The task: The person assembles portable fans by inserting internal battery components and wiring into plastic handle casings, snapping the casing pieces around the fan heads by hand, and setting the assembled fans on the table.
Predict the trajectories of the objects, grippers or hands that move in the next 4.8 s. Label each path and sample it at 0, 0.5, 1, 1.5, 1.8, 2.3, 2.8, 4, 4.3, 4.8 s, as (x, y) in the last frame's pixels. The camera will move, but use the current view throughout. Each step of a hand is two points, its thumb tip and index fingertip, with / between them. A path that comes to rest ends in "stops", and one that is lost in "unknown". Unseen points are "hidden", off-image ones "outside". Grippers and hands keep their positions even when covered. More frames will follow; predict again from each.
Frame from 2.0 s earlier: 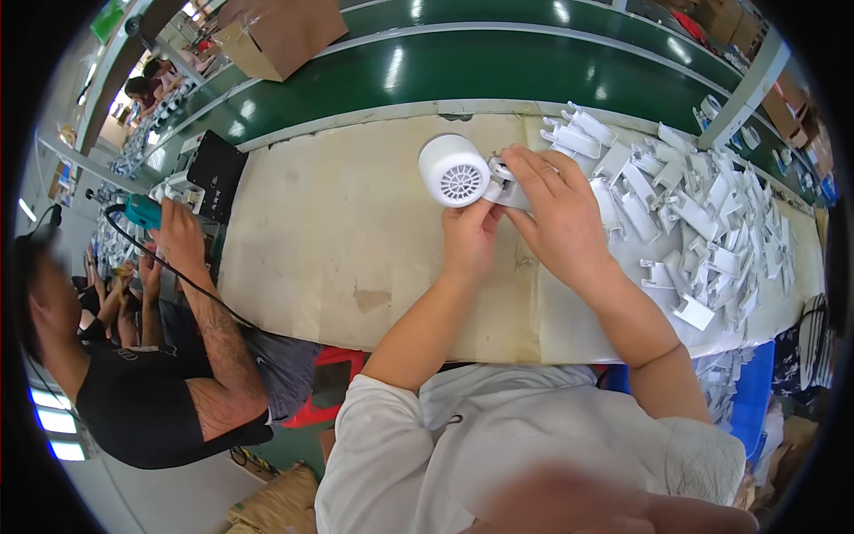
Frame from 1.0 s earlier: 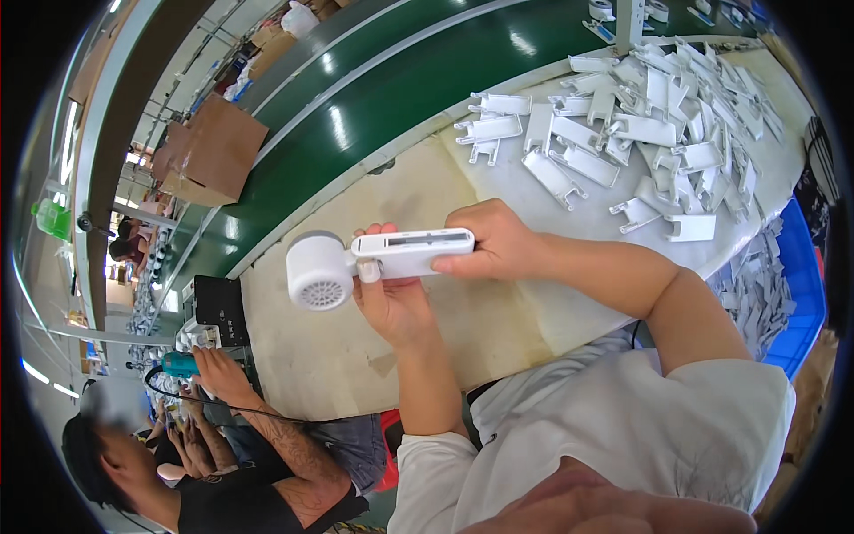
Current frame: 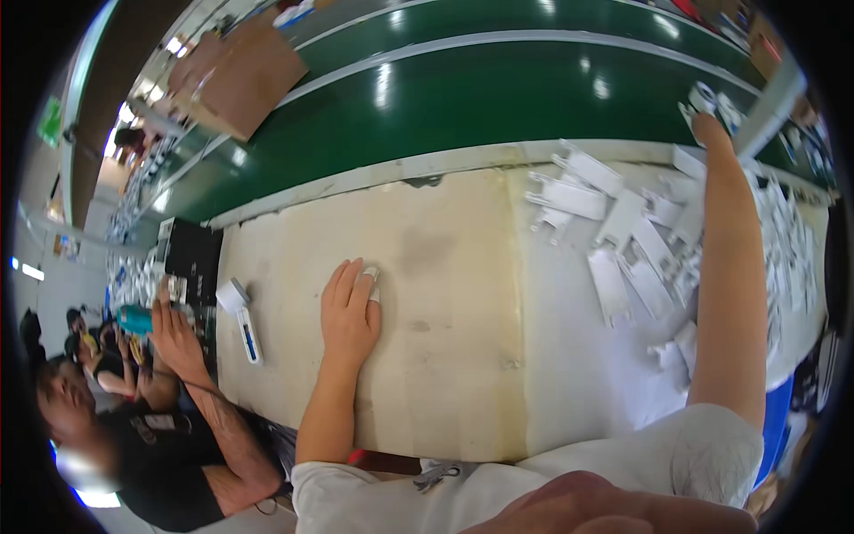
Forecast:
white handheld fan: (699, 104) (649, 82) (418, 423) (435, 414) (465, 410) (506, 347) (533, 359) (409, 324) (404, 331) (410, 360)
white plastic handle cover: hidden hidden hidden hidden hidden hidden (550, 238) (549, 183) (479, 313) (467, 330)
left hand: (356, 307)/(357, 283) (386, 305)/(388, 286) (425, 280)/(455, 253) (438, 305)/(466, 304) (449, 314)/(482, 315) (498, 326)/(507, 315) (521, 355)/(521, 335) (436, 275)/(450, 253) (434, 276)/(444, 254) (443, 294)/(440, 267)
right hand: (680, 115)/(684, 118) (650, 63)/(649, 63) (472, 330)/(476, 239) (505, 349)/(500, 269) (533, 355)/(517, 273) (576, 293)/(567, 279) (580, 346)/(570, 289) (557, 208)/(556, 161) (499, 317)/(488, 258) (477, 325)/(461, 272)

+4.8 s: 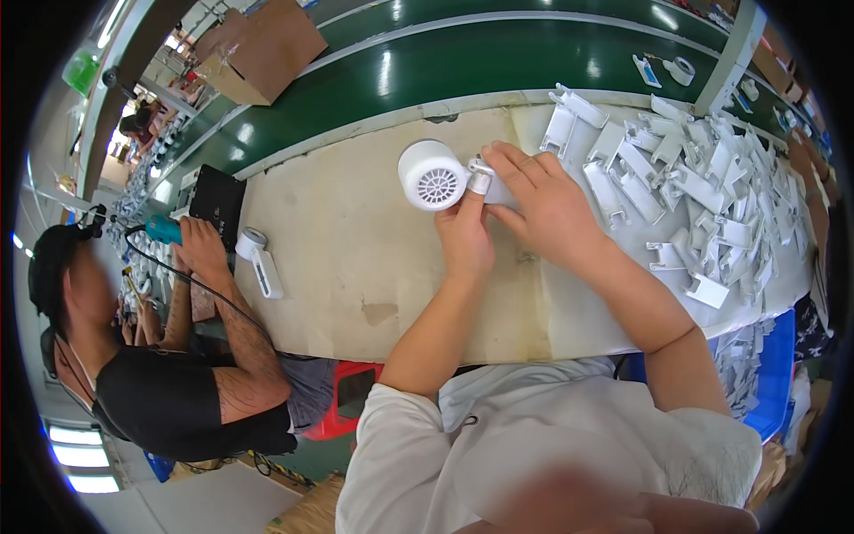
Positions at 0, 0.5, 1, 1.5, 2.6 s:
white handheld fan: (462, 180) (451, 185) (441, 188) (414, 167) (317, 221)
white handheld fan: (663, 71) (663, 71) (663, 71) (663, 71) (653, 44)
white plastic handle cover: (500, 188) (491, 196) (481, 190) (444, 195) hidden
left hand: (476, 178)/(472, 162) (443, 185)/(437, 160) (438, 187)/(431, 160) (411, 167)/(402, 155) (388, 195)/(361, 171)
right hand: (504, 206)/(493, 148) (506, 200)/(513, 201) (505, 187)/(501, 189) (500, 187)/(506, 175) (623, 64)/(629, 61)

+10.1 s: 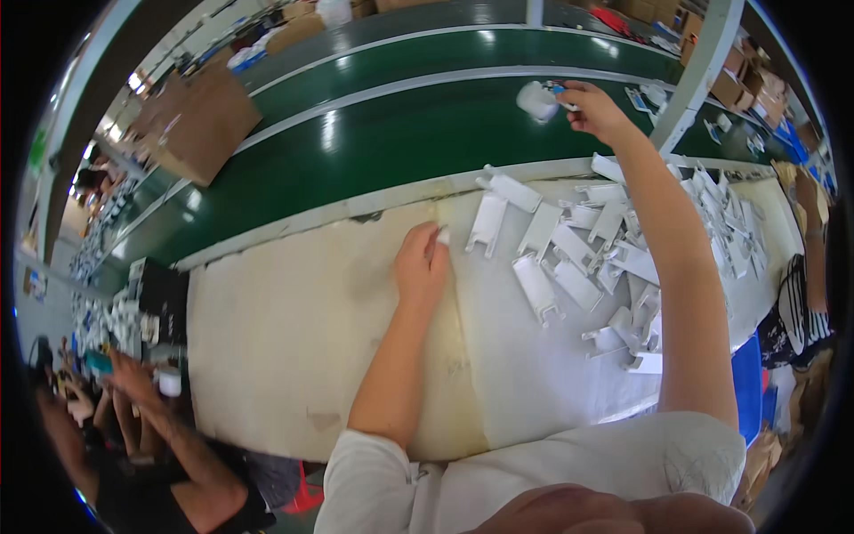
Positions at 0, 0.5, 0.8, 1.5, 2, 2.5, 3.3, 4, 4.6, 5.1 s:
white handheld fan: (546, 100) (407, 332) (433, 352) (449, 329) (464, 322) (495, 340) (410, 312) (377, 302) (356, 305) (361, 305)
white plastic handle cover: hidden hidden hidden hidden hidden hidden (538, 281) (432, 311) (402, 313) (407, 327)
left hand: (435, 242)/(437, 228) (384, 288)/(401, 277) (409, 310)/(438, 309) (442, 319)/(443, 310) (456, 334)/(446, 317) (486, 351)/(481, 340) (414, 297)/(425, 279) (383, 295)/(391, 270) (350, 314)/(356, 288) (354, 317)/(355, 291)
right hand: (565, 97)/(565, 91) (444, 360)/(419, 292) (467, 344)/(450, 271) (499, 280)/(480, 269) (499, 317)/(480, 268) (511, 328)/(485, 297) (540, 283)/(522, 269) (437, 325)/(415, 286) (432, 317)/(433, 289) (420, 340)/(425, 332)

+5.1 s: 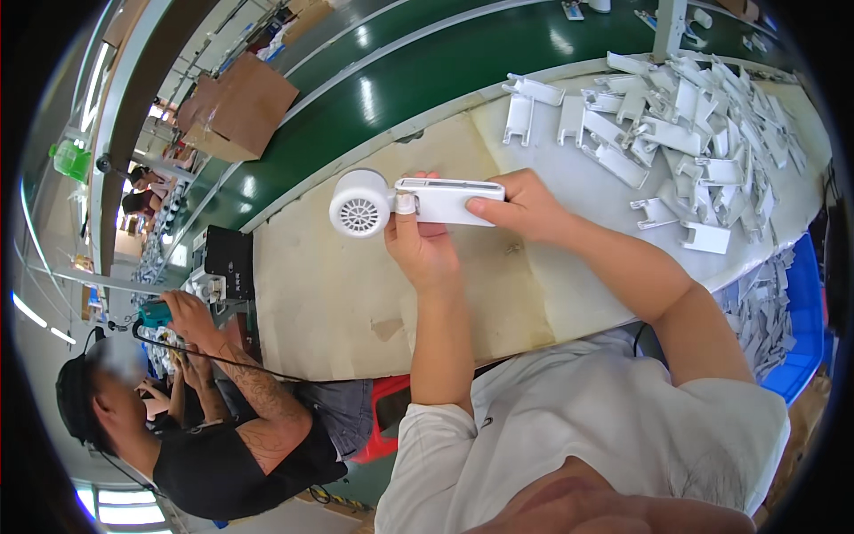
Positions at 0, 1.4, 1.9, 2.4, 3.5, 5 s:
white handheld fan: (410, 203) (303, 258) stops
white handheld fan: (584, 7) (550, 8) (490, 139) (489, 210) (490, 190) (408, 187)
left hand: (400, 199)/(399, 180) (348, 235)/(345, 221) (399, 170)/(433, 154) (394, 211)/(424, 197) (496, 219)/(491, 211) (421, 182)/(428, 170)
right hand: (464, 214)/(472, 216) outside/(539, 2) (470, 198)/(448, 165) (494, 250)/(461, 180) (532, 185)/(509, 141) (511, 115)/(489, 101)

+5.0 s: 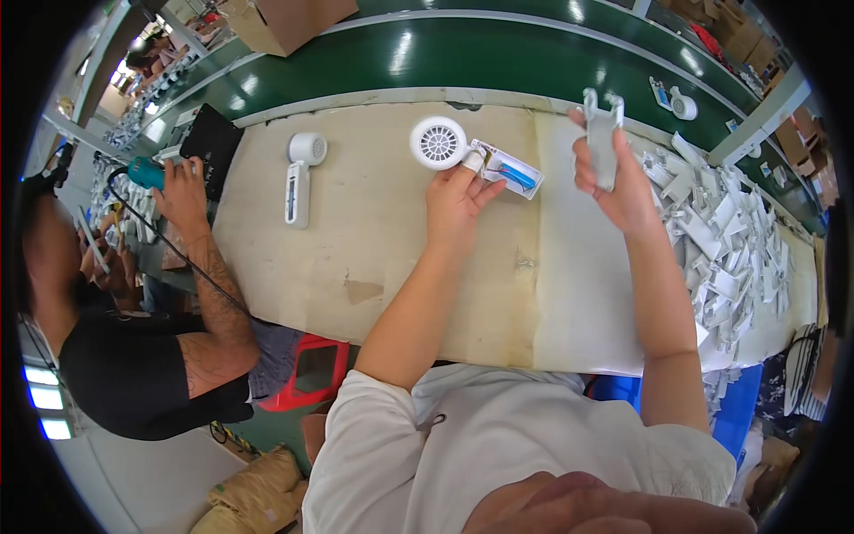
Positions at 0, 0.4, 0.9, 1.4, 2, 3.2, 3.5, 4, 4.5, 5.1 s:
white handheld fan: (472, 156) (469, 163) (461, 169) (459, 174) (314, 174) (310, 190) stops
white handheld fan: (673, 101) (673, 101) (673, 101) (673, 101) (649, 81) (517, 219) (541, 224) (541, 224) (561, 246) (480, 186)
white plastic handle cover: (603, 139) (515, 178) (501, 185) (497, 194) hidden hidden hidden hidden hidden hidden
white plastic handle cover: hidden (601, 126) (601, 126) (601, 126) (601, 126) (601, 126) (601, 126) (601, 126) (601, 126) (597, 106)
left hand: (470, 155)/(479, 147) (466, 162)/(471, 151) (469, 169)/(465, 155) (458, 166)/(457, 148) (310, 196)/(295, 182) (482, 178)/(517, 178) (524, 213)/(533, 211) (531, 240)/(523, 227) (548, 271)/(541, 255) (500, 181)/(517, 181)
right hand: (596, 143)/(576, 117) (532, 201)/(526, 155) (506, 203)/(511, 155) (517, 199)/(517, 211) (615, 97)/(623, 79) (572, 215)/(577, 147) (598, 203)/(583, 183) (587, 225)/(580, 180) (584, 245)/(565, 210) (600, 126)/(602, 96)

